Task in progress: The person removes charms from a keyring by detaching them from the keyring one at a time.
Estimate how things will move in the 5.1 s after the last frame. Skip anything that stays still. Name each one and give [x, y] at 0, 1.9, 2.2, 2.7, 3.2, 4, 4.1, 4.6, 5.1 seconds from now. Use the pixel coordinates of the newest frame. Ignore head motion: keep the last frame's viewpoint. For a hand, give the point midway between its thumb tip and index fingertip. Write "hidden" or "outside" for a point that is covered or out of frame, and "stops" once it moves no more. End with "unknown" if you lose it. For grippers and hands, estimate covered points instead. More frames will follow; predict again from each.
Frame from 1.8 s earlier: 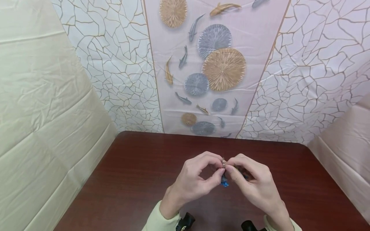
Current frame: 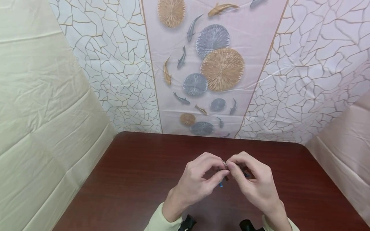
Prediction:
metal keyring with dark key: [225, 165] [225, 165] [222, 164] [222, 163] [220, 165] [222, 165] [220, 164] [219, 165] [216, 162]
blue and grey charm: [221, 184] [223, 176] [222, 175] [219, 178] [216, 180] [223, 176] [223, 176] [219, 173] [216, 171]
left hand: [230, 170] [227, 169] [224, 168] [224, 167] [222, 167] [225, 170] [224, 170] [221, 169] [219, 163]

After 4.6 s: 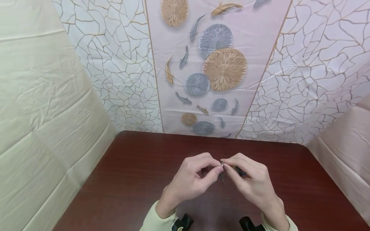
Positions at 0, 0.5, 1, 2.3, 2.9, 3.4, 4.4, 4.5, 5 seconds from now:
metal keyring with dark key: [222, 165] [219, 162] [215, 160] [213, 158] [206, 156] stops
blue and grey charm: [222, 174] [219, 171] [214, 168] [213, 166] [205, 164] [204, 163] [206, 166] stops
yellow, grey and black charm: hidden hidden [235, 173] [233, 187] stops
left hand: [224, 169] [222, 163] [217, 160] [216, 159] [210, 155] stops

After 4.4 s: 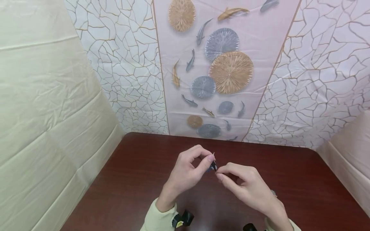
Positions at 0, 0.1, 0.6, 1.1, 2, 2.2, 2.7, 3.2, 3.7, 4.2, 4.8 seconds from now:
metal keyring with dark key: [214, 159] [213, 159] [215, 157] [215, 160] [213, 159] [214, 159] [217, 162] [222, 162] [228, 168] [227, 166] [223, 171]
blue and grey charm: [212, 168] [210, 170] [212, 168] [215, 172] [209, 172] [210, 173] [213, 175] [219, 175] [228, 174] [227, 176] [229, 180]
left hand: [216, 159] [216, 159] [217, 158] [218, 158] [217, 155] [218, 155] [222, 156] [224, 162] [228, 172] [227, 169] [226, 172]
right hand: [221, 176] [220, 174] [217, 170] [219, 173] [215, 165] [215, 166] [220, 168] [227, 168] [234, 166] [234, 169] [233, 174]

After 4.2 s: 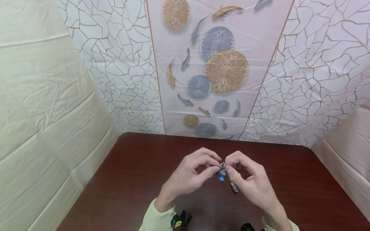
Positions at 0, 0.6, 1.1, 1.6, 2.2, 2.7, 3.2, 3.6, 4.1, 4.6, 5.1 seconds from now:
metal keyring with dark key: [223, 166] [218, 170] [224, 178] [226, 178] [226, 177] [223, 173] [225, 175] [227, 176] [230, 181] [229, 183] [229, 185]
blue and grey charm: [222, 175] [224, 180] [228, 183] [231, 181] [232, 182] [230, 185] [232, 193] [234, 193] [234, 196] [236, 197] [239, 196]
left hand: [223, 168] [221, 172] [226, 180] [230, 180] [229, 178] [225, 174] [227, 176] [231, 179] [233, 185] [234, 186] [235, 186]
right hand: [229, 168] [228, 174] [232, 177] [236, 174] [236, 175] [234, 178] [228, 183] [233, 182] [235, 185] [236, 188] [240, 187]

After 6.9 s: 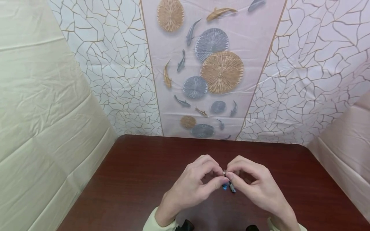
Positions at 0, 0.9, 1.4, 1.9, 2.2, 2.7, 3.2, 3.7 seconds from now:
metal keyring with dark key: [224, 173] [223, 171] [224, 171] [222, 171] [222, 170] [216, 166] [207, 164] [194, 168]
blue and grey charm: [225, 185] [224, 182] [224, 181] [222, 182] [222, 179] [219, 178] [221, 179] [218, 186]
left hand: [228, 179] [226, 175] [226, 175] [224, 174] [224, 173] [216, 164] [209, 159] [199, 163]
right hand: [230, 177] [228, 174] [229, 174] [226, 175] [227, 173] [226, 172] [226, 173] [222, 180]

